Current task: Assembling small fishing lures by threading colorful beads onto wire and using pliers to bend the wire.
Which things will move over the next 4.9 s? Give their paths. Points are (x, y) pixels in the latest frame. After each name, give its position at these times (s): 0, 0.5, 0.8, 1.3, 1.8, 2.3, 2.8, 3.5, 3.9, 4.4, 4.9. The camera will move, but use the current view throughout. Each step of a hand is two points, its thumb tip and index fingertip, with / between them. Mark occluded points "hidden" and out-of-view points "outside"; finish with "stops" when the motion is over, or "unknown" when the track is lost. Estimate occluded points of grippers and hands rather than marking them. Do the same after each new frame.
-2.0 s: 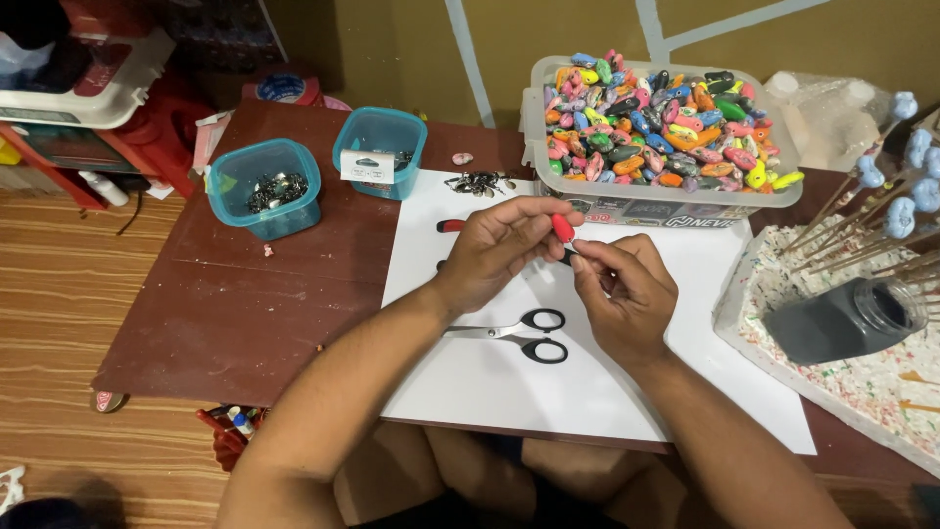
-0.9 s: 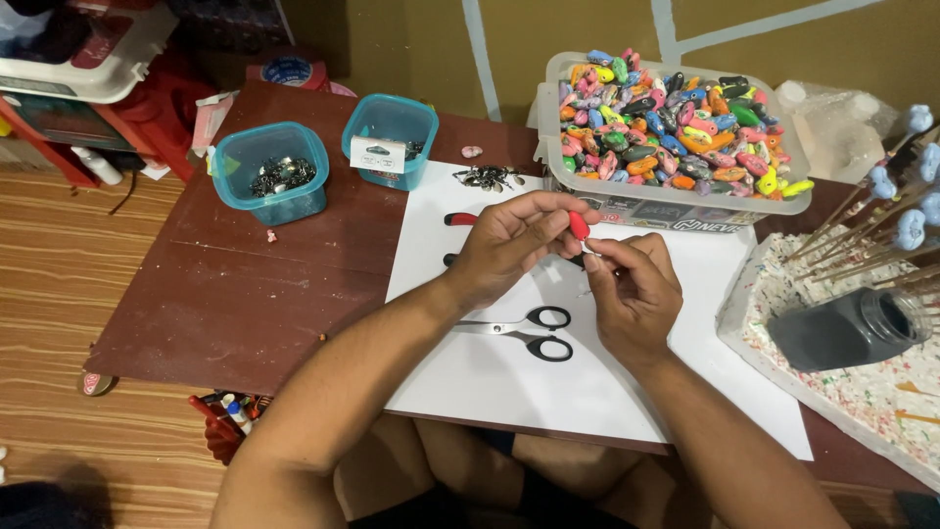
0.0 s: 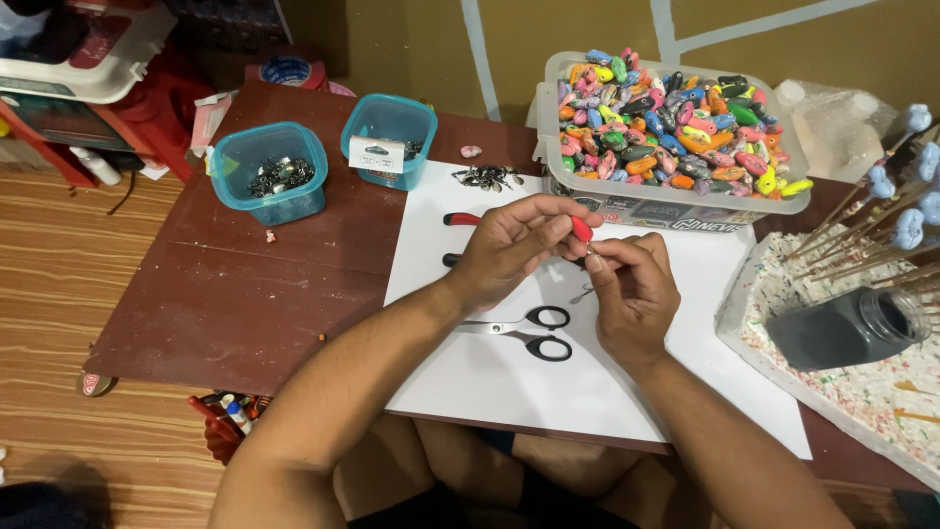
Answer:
left hand: (561, 219)/(584, 208) (562, 222)/(585, 212) (561, 227)/(582, 219) (560, 219)/(583, 207) (565, 231)/(576, 210) (576, 253)/(573, 222) (575, 230)/(582, 206) (568, 221)/(590, 202) (570, 228)/(592, 209) stops
right hand: (593, 258)/(593, 241) (594, 258)/(593, 244) (590, 259)/(588, 249) (583, 258)/(581, 242) (571, 265)/(573, 255) (569, 266)/(571, 263) (594, 255)/(592, 239) (599, 261)/(599, 241) (598, 262)/(599, 247) stops

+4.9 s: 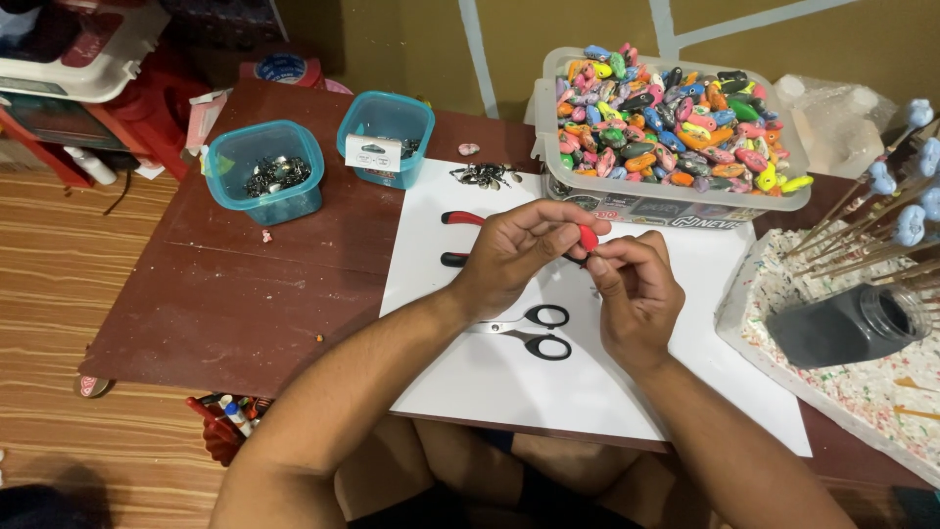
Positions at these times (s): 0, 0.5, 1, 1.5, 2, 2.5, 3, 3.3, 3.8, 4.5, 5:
red fishing lure: (587, 238) (588, 245) (588, 253) (567, 220) (590, 236) (573, 242) (574, 242) (574, 242) (569, 242) (570, 249) (571, 250)
thin metal wire: hidden hidden hidden hidden hidden (611, 231) (615, 227) (614, 227) (594, 238) (596, 248) (597, 255)
left hand: (571, 229)/(592, 215) (571, 236)/(590, 225) (574, 244)/(591, 237) (549, 210)/(572, 197) (587, 244)/(601, 224) (581, 243)/(585, 233) (579, 243)/(580, 229) (578, 241)/(582, 233) (575, 246)/(585, 228) (579, 260)/(585, 244) (577, 259)/(582, 248)
right hand: (596, 257)/(596, 247) (597, 260)/(596, 253) (588, 268)/(584, 255) (579, 265)/(575, 252) (592, 249)/(595, 234) (660, 224)/(658, 216) (676, 210)/(673, 206) (681, 211)/(678, 207) (586, 245)/(588, 221) (591, 249)/(592, 250) (606, 250)/(608, 246)

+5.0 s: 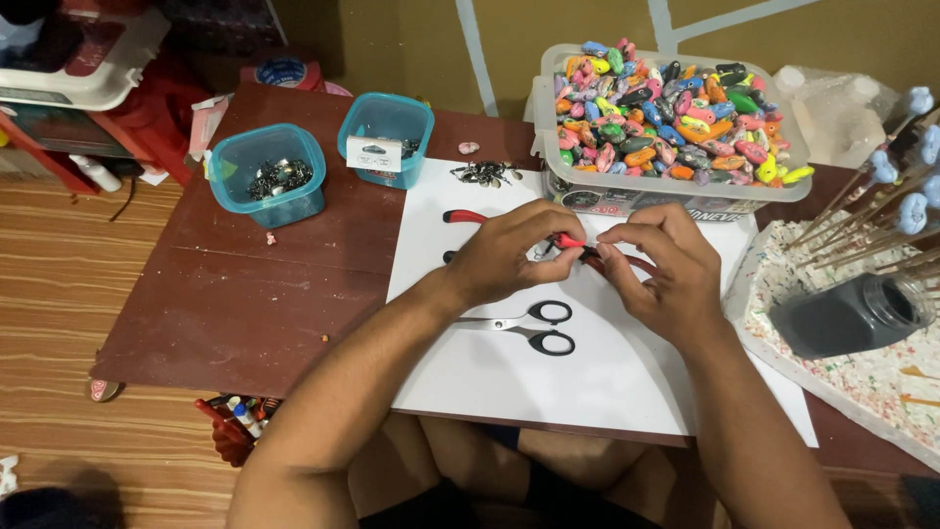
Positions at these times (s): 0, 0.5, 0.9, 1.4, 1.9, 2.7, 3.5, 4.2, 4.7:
red fishing lure: (568, 241) (566, 247) (569, 253) (569, 263) (573, 265) (599, 247) (606, 252) stops
thin metal wire: (595, 245) (650, 248) (658, 262) hidden hidden hidden hidden hidden hidden
left hand: (575, 250)/(580, 238) (574, 254)/(577, 247) (579, 263)/(582, 258) (579, 272)/(582, 267) (576, 270)/(582, 265) (584, 254)/(590, 215) (589, 253)/(590, 246) (583, 248)/(591, 245) (591, 265)/(588, 254)
right hand: (604, 240)/(606, 236) (603, 251)/(599, 257) (616, 263)/(610, 267) (612, 273)/(610, 273) (613, 268)/(615, 270) (610, 254)/(606, 238) (613, 252)/(609, 241) (620, 255)/(621, 242) (638, 244)/(641, 244)

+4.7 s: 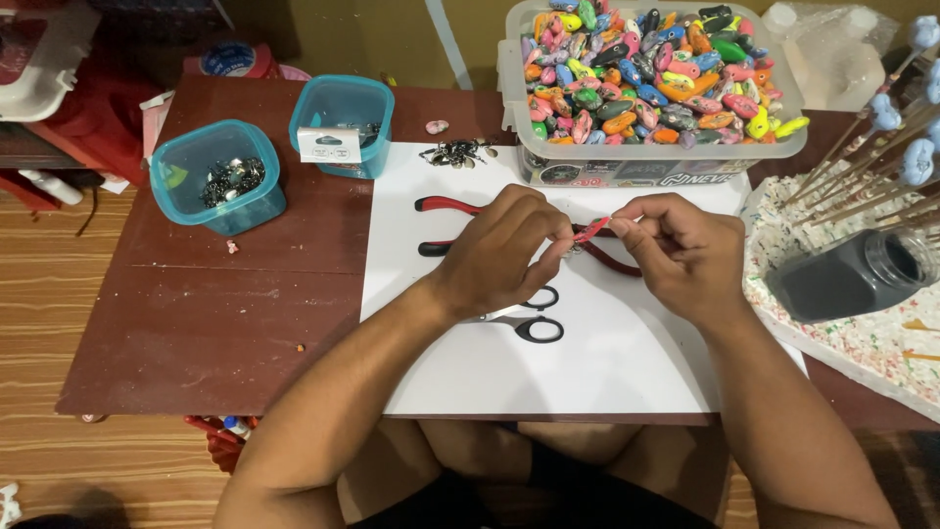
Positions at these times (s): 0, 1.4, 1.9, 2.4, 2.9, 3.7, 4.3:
red fishing lure: (590, 229) (575, 254) (574, 250) (566, 257) (563, 245) (572, 241) (563, 226)
left hand: (567, 246)/(564, 234) (570, 240)/(577, 236) (568, 239)/(584, 239) (567, 244)/(580, 249) (558, 226)/(570, 230) (566, 244)/(540, 226) (560, 236)/(535, 219)
right hand: (619, 217)/(622, 217) (599, 234)/(596, 234) (603, 231)/(599, 233) (596, 234)/(590, 238) (600, 230)/(595, 227) (576, 234)/(569, 223) (679, 217)/(675, 209)

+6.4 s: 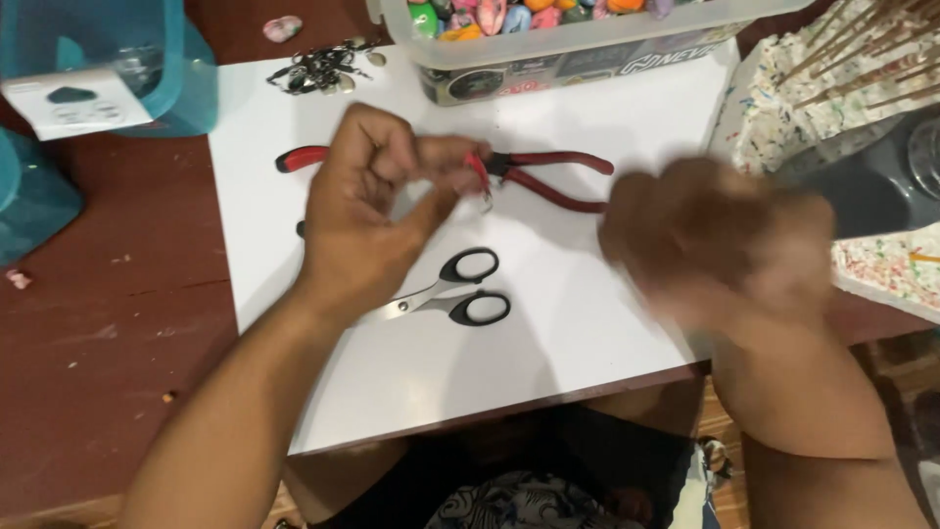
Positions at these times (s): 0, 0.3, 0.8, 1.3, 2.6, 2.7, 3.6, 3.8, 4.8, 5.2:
red fishing lure: (477, 170) (399, 138) (387, 143) (384, 121) (385, 136) (383, 136) (467, 169) (480, 174) (499, 206) (498, 207)
thin metal wire: (566, 219) (482, 218) (501, 246) stops
red-handled needle-nose pliers: (523, 170) (523, 170) (516, 175) (647, 354) (588, 262) (531, 232) (489, 215) (442, 282) stops
left hand: (459, 187)/(404, 166) (394, 150)/(332, 140) (377, 152)/(331, 143) (370, 137)/(322, 116) (368, 147)/(326, 127) (366, 149)/(323, 131) (463, 175)/(435, 132) (475, 181)/(448, 134) (489, 204)/(488, 193) (482, 199)/(490, 192)
right hand: (647, 203)/(650, 257) (529, 210)/(504, 202) (592, 173)/(579, 150) (659, 239)/(645, 218) (630, 174)/(630, 158) (586, 162)/(583, 148) (537, 160)/(532, 146) (500, 191)/(500, 180) (520, 209)/(513, 180) (514, 216)/(510, 187)

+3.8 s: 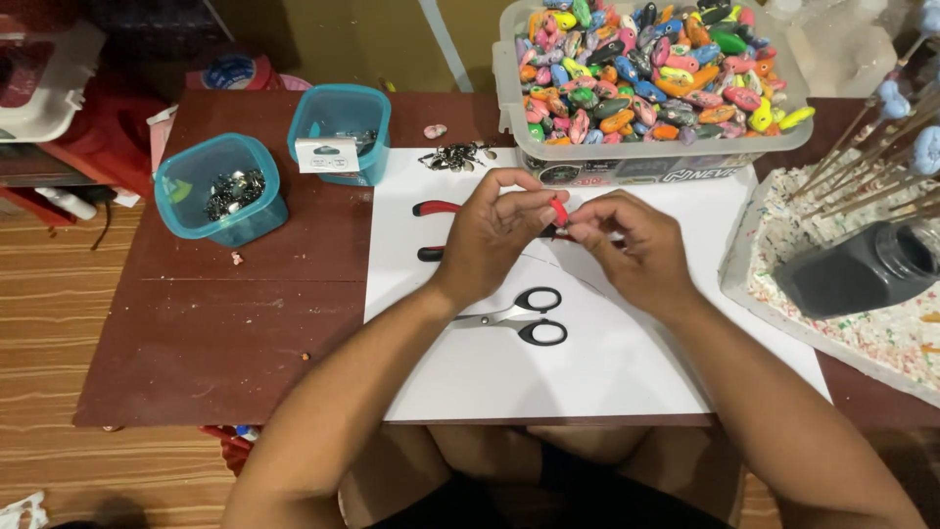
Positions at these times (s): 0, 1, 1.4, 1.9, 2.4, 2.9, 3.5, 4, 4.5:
red fishing lure: (560, 212) (570, 234) (570, 233) (569, 228) (570, 230) (574, 231) (565, 229) (564, 225) (565, 218)
left hand: (558, 212)/(543, 183) (565, 228)/(565, 221) (561, 224)/(566, 222) (566, 237)/(579, 215) (566, 243)/(577, 218) (560, 238)/(573, 215) (564, 242)/(569, 220) (561, 235)/(568, 211) (553, 225)/(563, 192)
right hand: (572, 227)/(572, 219) (584, 242)/(581, 221) (581, 243)/(580, 222) (591, 244)/(593, 222) (588, 246)/(597, 227) (588, 252)/(603, 232) (574, 246)/(574, 220) (576, 249)/(578, 221) (573, 249)/(581, 211)

